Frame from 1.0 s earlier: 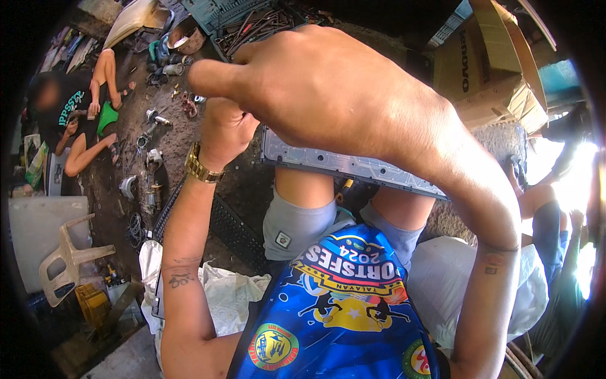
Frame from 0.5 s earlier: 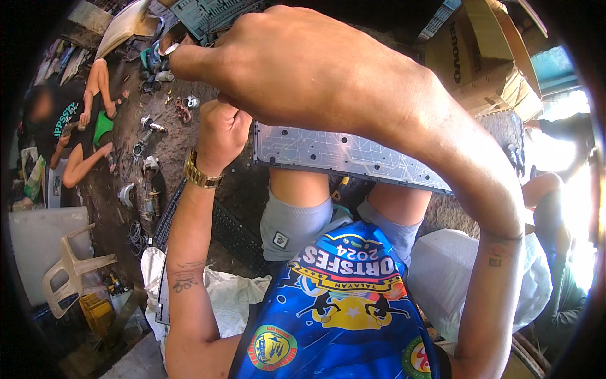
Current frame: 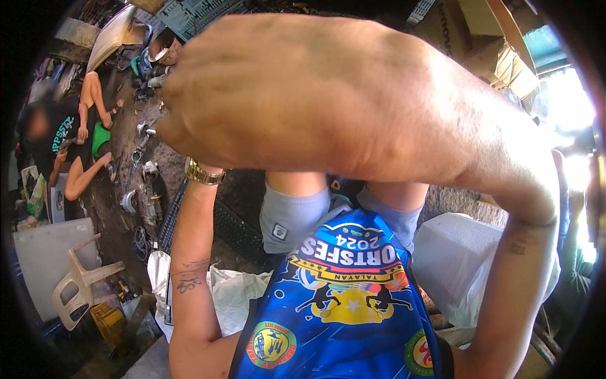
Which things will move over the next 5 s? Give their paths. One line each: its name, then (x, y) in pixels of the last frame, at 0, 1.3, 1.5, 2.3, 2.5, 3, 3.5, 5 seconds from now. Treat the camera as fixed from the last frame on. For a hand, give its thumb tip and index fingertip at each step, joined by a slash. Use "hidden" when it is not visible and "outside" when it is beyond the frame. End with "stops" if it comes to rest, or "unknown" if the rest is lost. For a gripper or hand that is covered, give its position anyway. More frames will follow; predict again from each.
perforated silver metal plate: (349, 140) (349, 140) (349, 140) (349, 140) (349, 140) (348, 143) (341, 171) (347, 182)
clear plastic keyboard membrane: (343, 139) (343, 139) (346, 134) (300, 23) (129, 116) (201, 165) (274, 212) (295, 192)
red-handled screwdriver: hidden (348, 8) (404, 49) (486, 160) (449, 141) (438, 112) (444, 175) hidden
left hand: (240, 103)/(235, 94) (282, 101)/(253, 68) (340, 158)/(334, 107) (244, 92)/(251, 73) (123, 94)/(161, 65) (135, 156)/(157, 114) (231, 191)/(223, 161) (277, 229)/(261, 187)
right hand: (226, 128)/(203, 112) (411, 9)/outside (496, 45)/(486, 25) (476, 143)/(472, 129) (446, 142)/(444, 126) (435, 121)/(437, 116) (435, 173)/(439, 155) outside

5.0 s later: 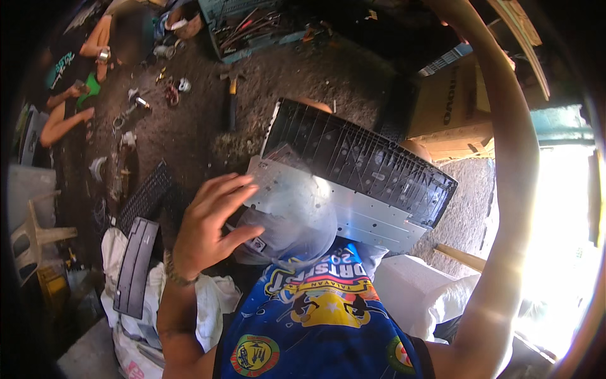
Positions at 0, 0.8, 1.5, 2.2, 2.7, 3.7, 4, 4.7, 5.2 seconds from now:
black plastic keyboard casing: (360, 163) (360, 163) (360, 163) (360, 163) (360, 163) (360, 163) (360, 163) (359, 163) (458, 98)
perforated silver metal plate: (339, 210) (319, 221) (459, 109) (364, 132) (414, 156) (519, 346) hidden hidden hidden
clear plastic keyboard membrane: (289, 208) (178, 148) (285, 111) stops
red-handled screwdriver: hidden hidden (489, 157) (482, 149) (477, 144) (469, 355) (410, 362) (437, 296) (454, 195)
left hand: (263, 239)/(258, 196) (167, 167)/(160, 165) (283, 193)/(309, 152) (309, 138)/(312, 119) (325, 147)/(326, 134) (420, 97)/(429, 93) (388, 45)/(387, 54) (249, 119)/(250, 109) unknown
right hand: (407, 10)/(406, 3) (356, 228)/(355, 214) (456, 141)/(458, 119) (391, 163)/(365, 132) (455, 158)/(454, 137) (481, 368)/(481, 365) outside (429, 207)/(431, 207) (465, 175)/(459, 179)

